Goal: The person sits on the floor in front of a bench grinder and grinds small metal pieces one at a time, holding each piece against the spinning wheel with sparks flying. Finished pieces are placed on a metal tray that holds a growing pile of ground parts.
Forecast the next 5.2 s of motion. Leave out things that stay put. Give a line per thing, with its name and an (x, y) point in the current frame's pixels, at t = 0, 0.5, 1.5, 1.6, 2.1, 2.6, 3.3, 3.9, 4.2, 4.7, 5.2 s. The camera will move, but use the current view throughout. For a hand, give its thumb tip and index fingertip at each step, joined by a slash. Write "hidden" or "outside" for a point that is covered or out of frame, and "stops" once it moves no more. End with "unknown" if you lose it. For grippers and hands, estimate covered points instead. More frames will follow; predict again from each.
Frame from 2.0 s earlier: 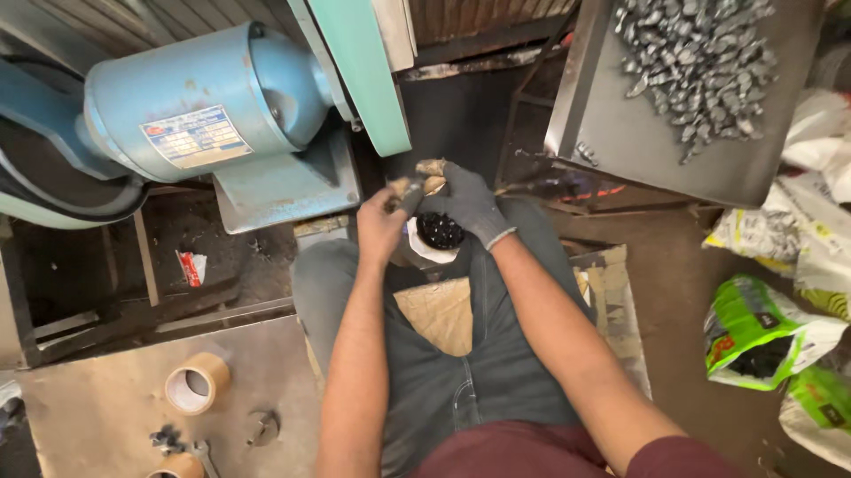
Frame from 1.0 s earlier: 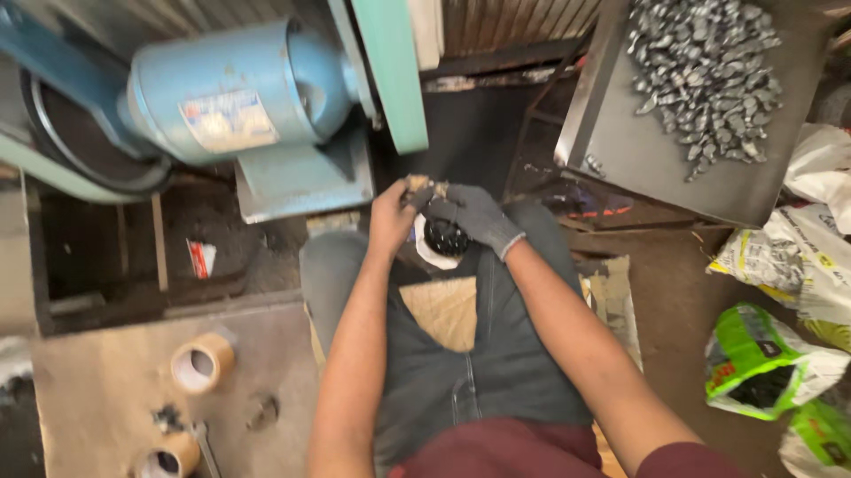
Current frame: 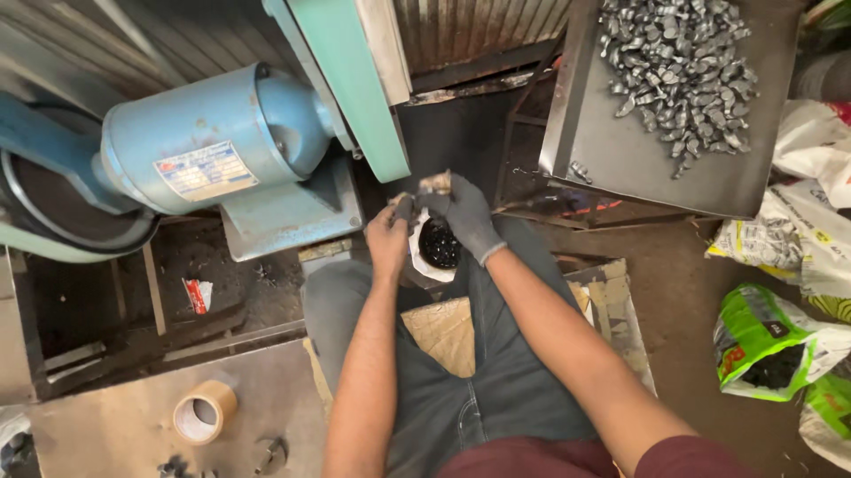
small metal piece: (580, 171) (580, 171) (444, 232) (429, 230) (411, 187) (429, 210) (414, 206) (400, 187) (417, 194) (415, 182) hidden
left hand: (403, 207)/(409, 200) (394, 214)/(407, 201) (429, 235)/(416, 209) (423, 231)/(405, 207) (394, 213)/(406, 197) (408, 223)/(410, 221) (405, 226)/(404, 203) (396, 205)/(396, 193) (396, 212)/(394, 198) (396, 208)/(415, 190) (410, 237)/(407, 220)
right hand: (426, 192)/(425, 184) (445, 177)/(443, 161) (438, 249)/(433, 222) (430, 245)/(425, 230) (406, 196)/(407, 202) (427, 219)/(422, 198) (425, 215)/(422, 196) (411, 196)/(415, 198) (422, 202)/(421, 185) (423, 162)/(420, 164) (544, 125)/(545, 113)

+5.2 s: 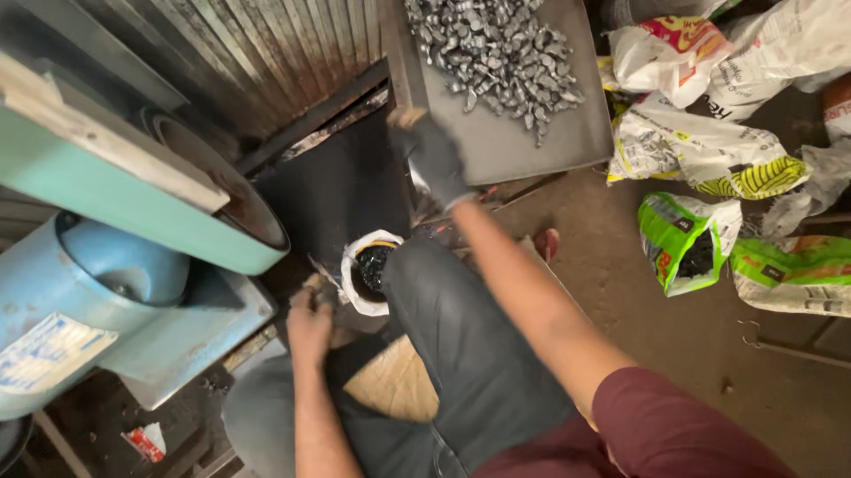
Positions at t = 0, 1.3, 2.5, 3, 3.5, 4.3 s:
small metal piece: hidden (314, 286) (324, 268) (305, 245) (303, 262) (319, 259)
left hand: (327, 296)/(318, 280) (305, 303)/(281, 276) (310, 281)/(311, 278) (299, 278)/(302, 254) (301, 287)/(294, 272) (312, 278)/(315, 263)
right hand: (403, 144)/(399, 133) (324, 306)/(339, 302) (324, 270)/(315, 260) (316, 248)/(308, 239) (310, 276)/(310, 272) (320, 250)/(320, 243)

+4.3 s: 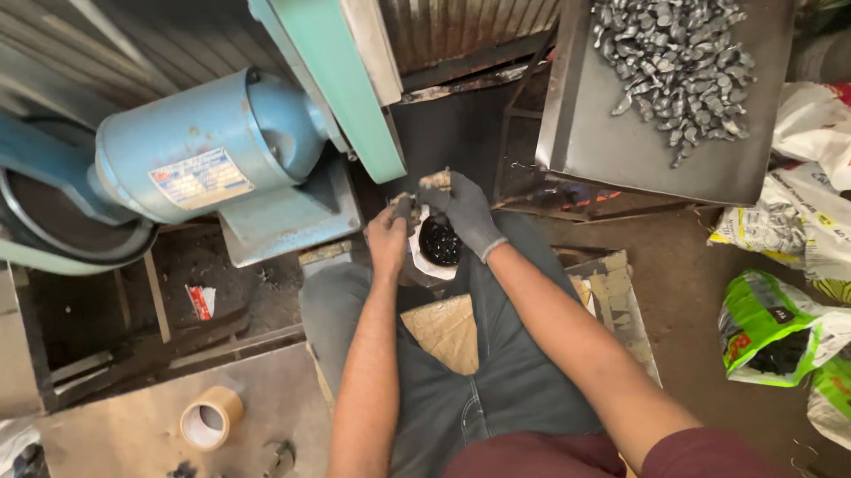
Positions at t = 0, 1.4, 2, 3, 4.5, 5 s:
small metal piece: (622, 104) hidden (448, 251) (404, 213) (416, 202) (402, 184)
left hand: (402, 215)/(408, 203) (446, 208)/(441, 169) (428, 248)/(429, 221) (394, 224)/(389, 212) (403, 220)/(401, 201) (394, 212)/(390, 204)

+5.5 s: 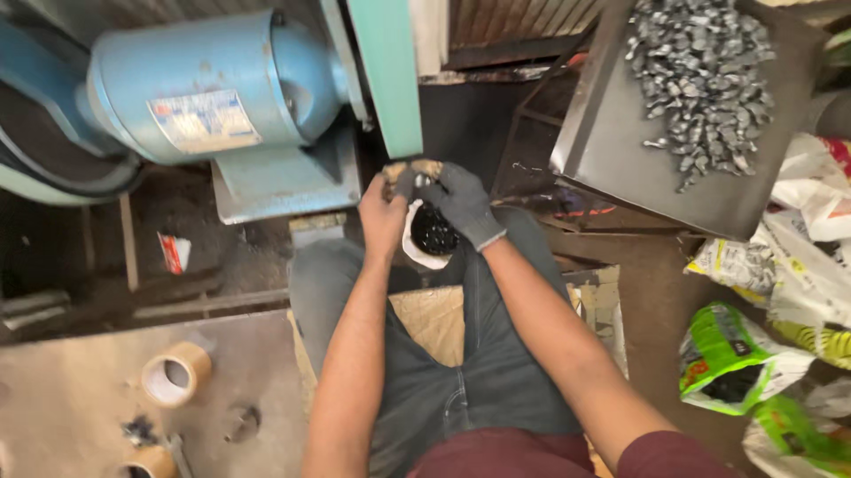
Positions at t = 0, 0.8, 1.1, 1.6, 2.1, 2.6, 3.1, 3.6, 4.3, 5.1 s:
small metal piece: (656, 142) (656, 142) (606, 159) (521, 189) (429, 221) (407, 180) (422, 191) (409, 170) (422, 163) (414, 170)
left hand: (396, 197)/(396, 183) (397, 203)/(405, 195) (439, 241)/(444, 217) (416, 221)/(413, 202) (422, 228)/(413, 197) (392, 198)/(397, 192) (398, 222)/(407, 195) (403, 195)/(405, 172) (394, 187)/(412, 172) (393, 197)/(391, 177)
right hand: (422, 185)/(422, 168) (488, 155)/(487, 142) (645, 149)/(644, 141) (428, 237)/(425, 220) (427, 243)/(431, 231) (409, 197)/(409, 205) (419, 208)/(418, 209) (413, 189)/(410, 186) (435, 155)/(427, 155) (418, 190)/(425, 190)

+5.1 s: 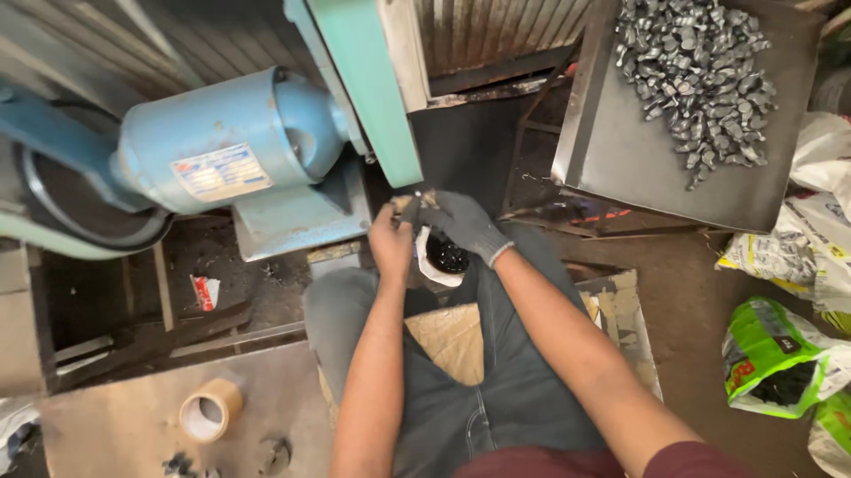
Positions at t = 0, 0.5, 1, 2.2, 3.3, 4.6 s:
small metal piece: hidden hidden hidden (538, 186) (413, 201) (434, 205)
left hand: (402, 222)/(399, 203) (407, 215)/(405, 201) (408, 209)/(421, 196) (452, 249)/(454, 224) (402, 221)/(411, 207) (418, 219)/(417, 206)
right hand: (425, 213)/(432, 212) (426, 206)/(426, 195) (437, 177)/(433, 175) (538, 194)/(553, 171) (416, 215)/(420, 218) (439, 213)/(436, 199)

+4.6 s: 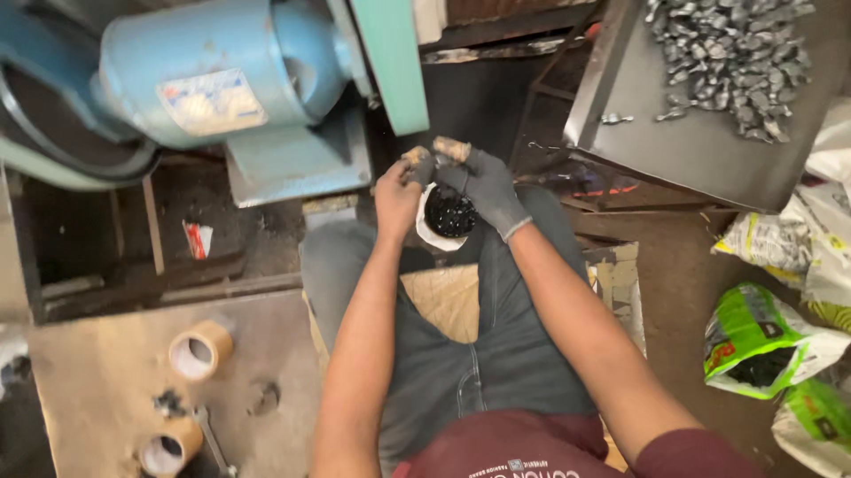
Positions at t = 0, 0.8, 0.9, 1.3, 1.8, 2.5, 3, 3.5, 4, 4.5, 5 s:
small metal piece: (437, 161) (422, 149) (426, 145) (430, 146) (440, 148) hidden hidden hidden hidden hidden hidden
small metal piece: (616, 118) (616, 118) (616, 118) (616, 118) (616, 118) (473, 183) (421, 166) (424, 144) (428, 148) (443, 173) (434, 135)
left hand: (419, 175)/(420, 161) (411, 163)/(405, 151) (411, 166)/(406, 154) (413, 170)/(422, 158) (408, 177)/(421, 168) (438, 203)/(447, 171) (401, 185)/(396, 163) (410, 171)/(422, 156) (420, 179)/(425, 159) (420, 184)/(420, 180) (400, 163)/(422, 146)
right hand: (442, 168)/(440, 153) (425, 158)/(429, 160) (427, 158)/(429, 153) (445, 144)/(443, 141) (481, 135)/(481, 118) (467, 206)/(468, 176) (426, 188)/(425, 187) (425, 158)/(423, 162) (431, 155)/(427, 155) (443, 176)/(436, 158) (443, 128)/(438, 127)

